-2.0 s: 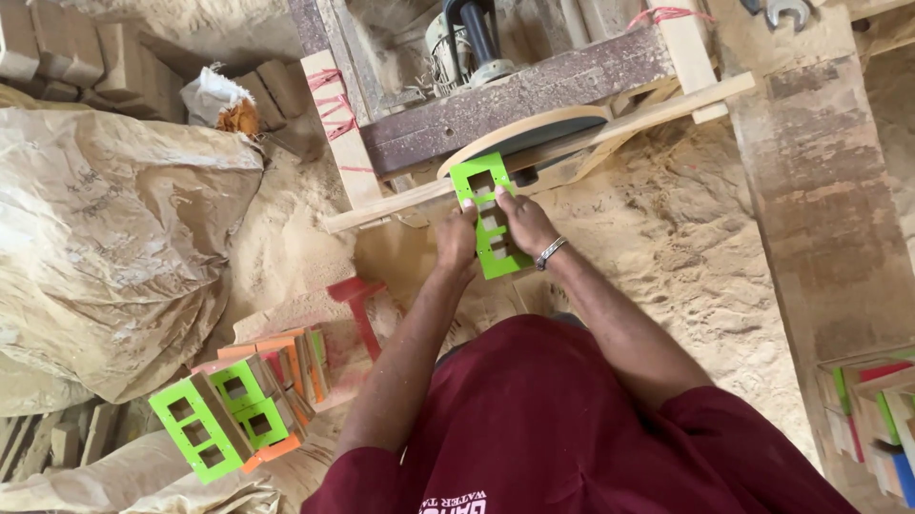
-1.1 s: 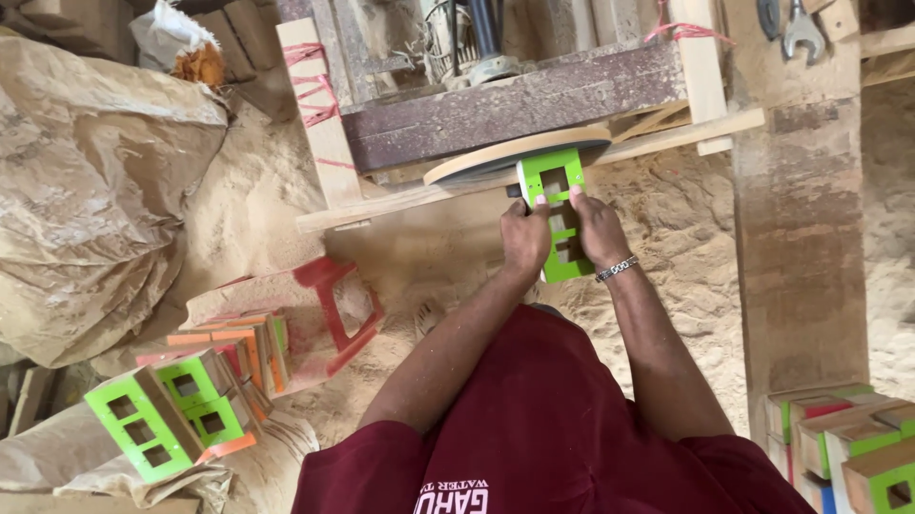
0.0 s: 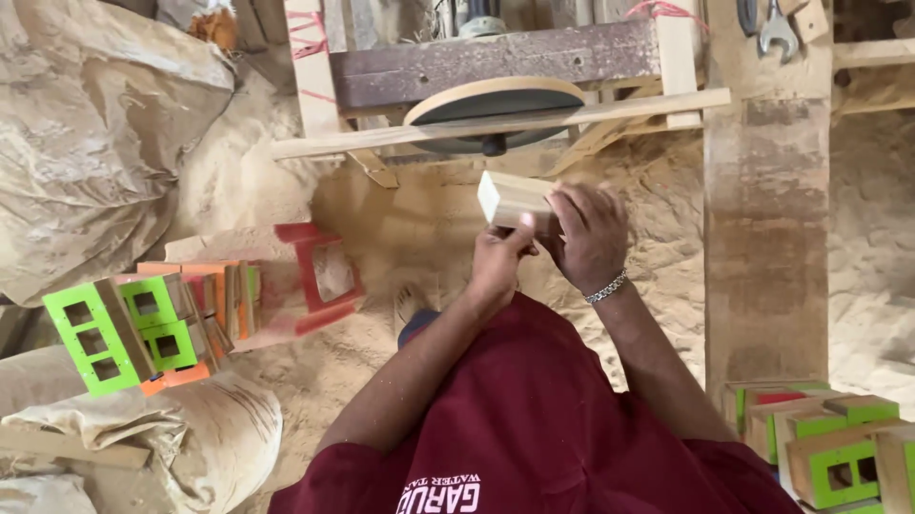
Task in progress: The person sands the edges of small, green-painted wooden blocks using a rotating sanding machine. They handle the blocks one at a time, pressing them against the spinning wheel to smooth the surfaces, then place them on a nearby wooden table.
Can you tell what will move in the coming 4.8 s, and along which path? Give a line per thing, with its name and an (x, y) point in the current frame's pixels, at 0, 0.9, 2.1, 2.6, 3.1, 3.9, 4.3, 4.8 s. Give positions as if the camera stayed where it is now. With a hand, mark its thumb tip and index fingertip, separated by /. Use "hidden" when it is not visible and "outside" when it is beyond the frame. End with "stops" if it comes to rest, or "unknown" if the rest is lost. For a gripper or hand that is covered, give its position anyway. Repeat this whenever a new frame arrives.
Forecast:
green wooden block with three square holes: (520, 203) (469, 123) (636, 108) (904, 332) outside hidden hidden hidden
green wooden block with three square holes: (94, 337) (94, 337) (94, 337) (94, 337) (94, 337) (94, 337) (91, 330) (214, 216)
left hand: (529, 217)/(530, 215) (445, 129)/(456, 131) (625, 111)/(624, 118) (669, 297)/(671, 274) (483, 230)/(482, 231) (408, 222)/(401, 217) (165, 334)/(123, 348) (242, 226)/(259, 229)
right hand: (536, 224)/(565, 188) (517, 122)/(506, 130) (699, 112)/(668, 118) (909, 387)/(901, 366) (817, 513)/outside (598, 285)/(615, 261) (478, 231)/(477, 206) (475, 262)/(480, 229)

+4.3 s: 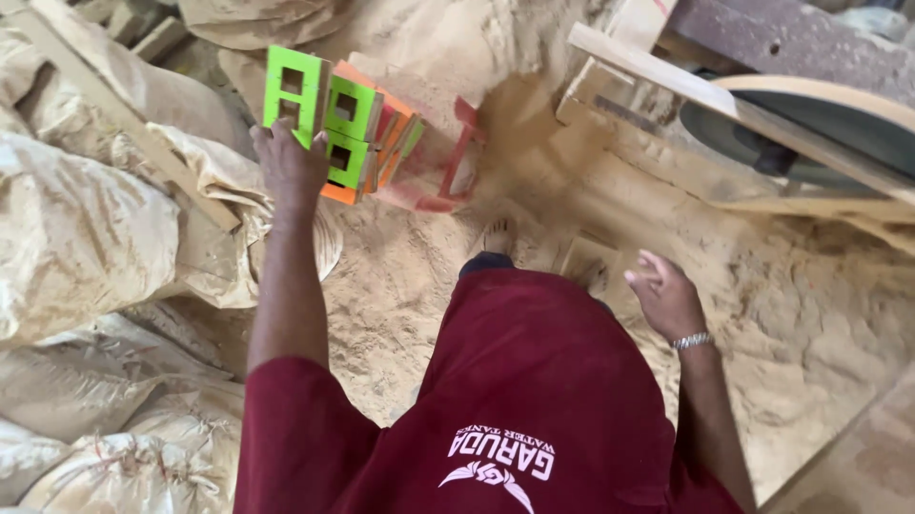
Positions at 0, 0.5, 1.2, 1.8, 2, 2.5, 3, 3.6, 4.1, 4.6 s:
green wooden block with three square holes: (292, 97) (478, 94) (723, 297) (746, 199) (744, 194) (799, 197) (852, 237) (886, 323) (861, 333) (777, 202)
left hand: (326, 140)/(290, 123) (461, 109)/(468, 121) (605, 243)/(608, 239) (627, 164)/(626, 164) (623, 163)/(622, 163) (686, 198)/(683, 194) (747, 238)/(732, 232) (784, 285)/(775, 288) (686, 264)/(692, 255) (660, 174)/(663, 176)
right hand: (632, 280)/(647, 258) (619, 312)/(644, 287) (660, 309)/(669, 288) (732, 215)/(681, 218) (724, 212)/(667, 222) (773, 250)/(723, 247) (849, 288)/(796, 276) (897, 366)/(835, 341) (802, 353)/(766, 312) (767, 224)/(714, 233)

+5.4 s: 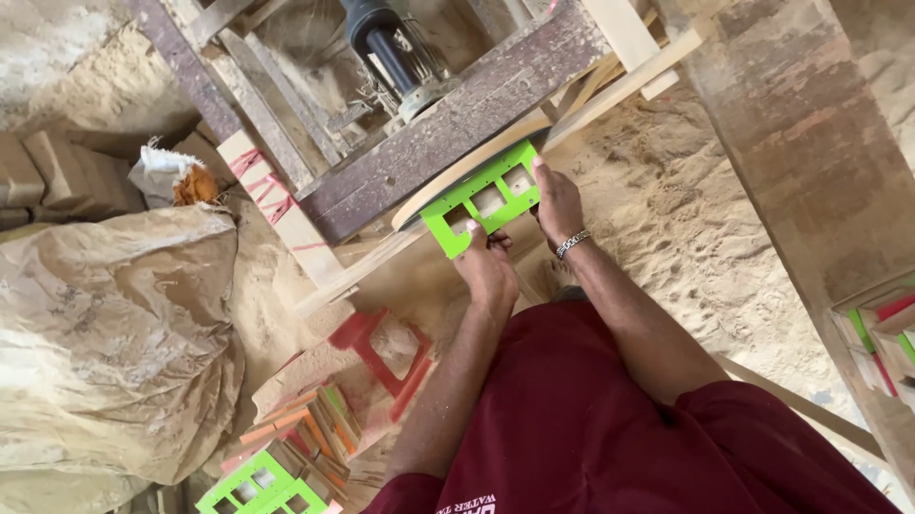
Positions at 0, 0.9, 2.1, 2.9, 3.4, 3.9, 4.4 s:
green wooden block with three square holes: (486, 198) (601, 195) (466, 251) (491, 213) (529, 181) (561, 287) (483, 301)
left hand: (470, 224)/(479, 222) (570, 221)/(565, 208) (452, 254)/(467, 248) (477, 216)/(485, 220) (513, 183)/(519, 190) (553, 310)/(533, 268) (480, 334)/(454, 298)
right hand: (539, 162)/(540, 198) (666, 168)/(635, 158) (481, 235)/(471, 254) (504, 195)/(503, 226) (547, 163)/(538, 187) (582, 298)/(565, 257) (508, 303)/(507, 263)

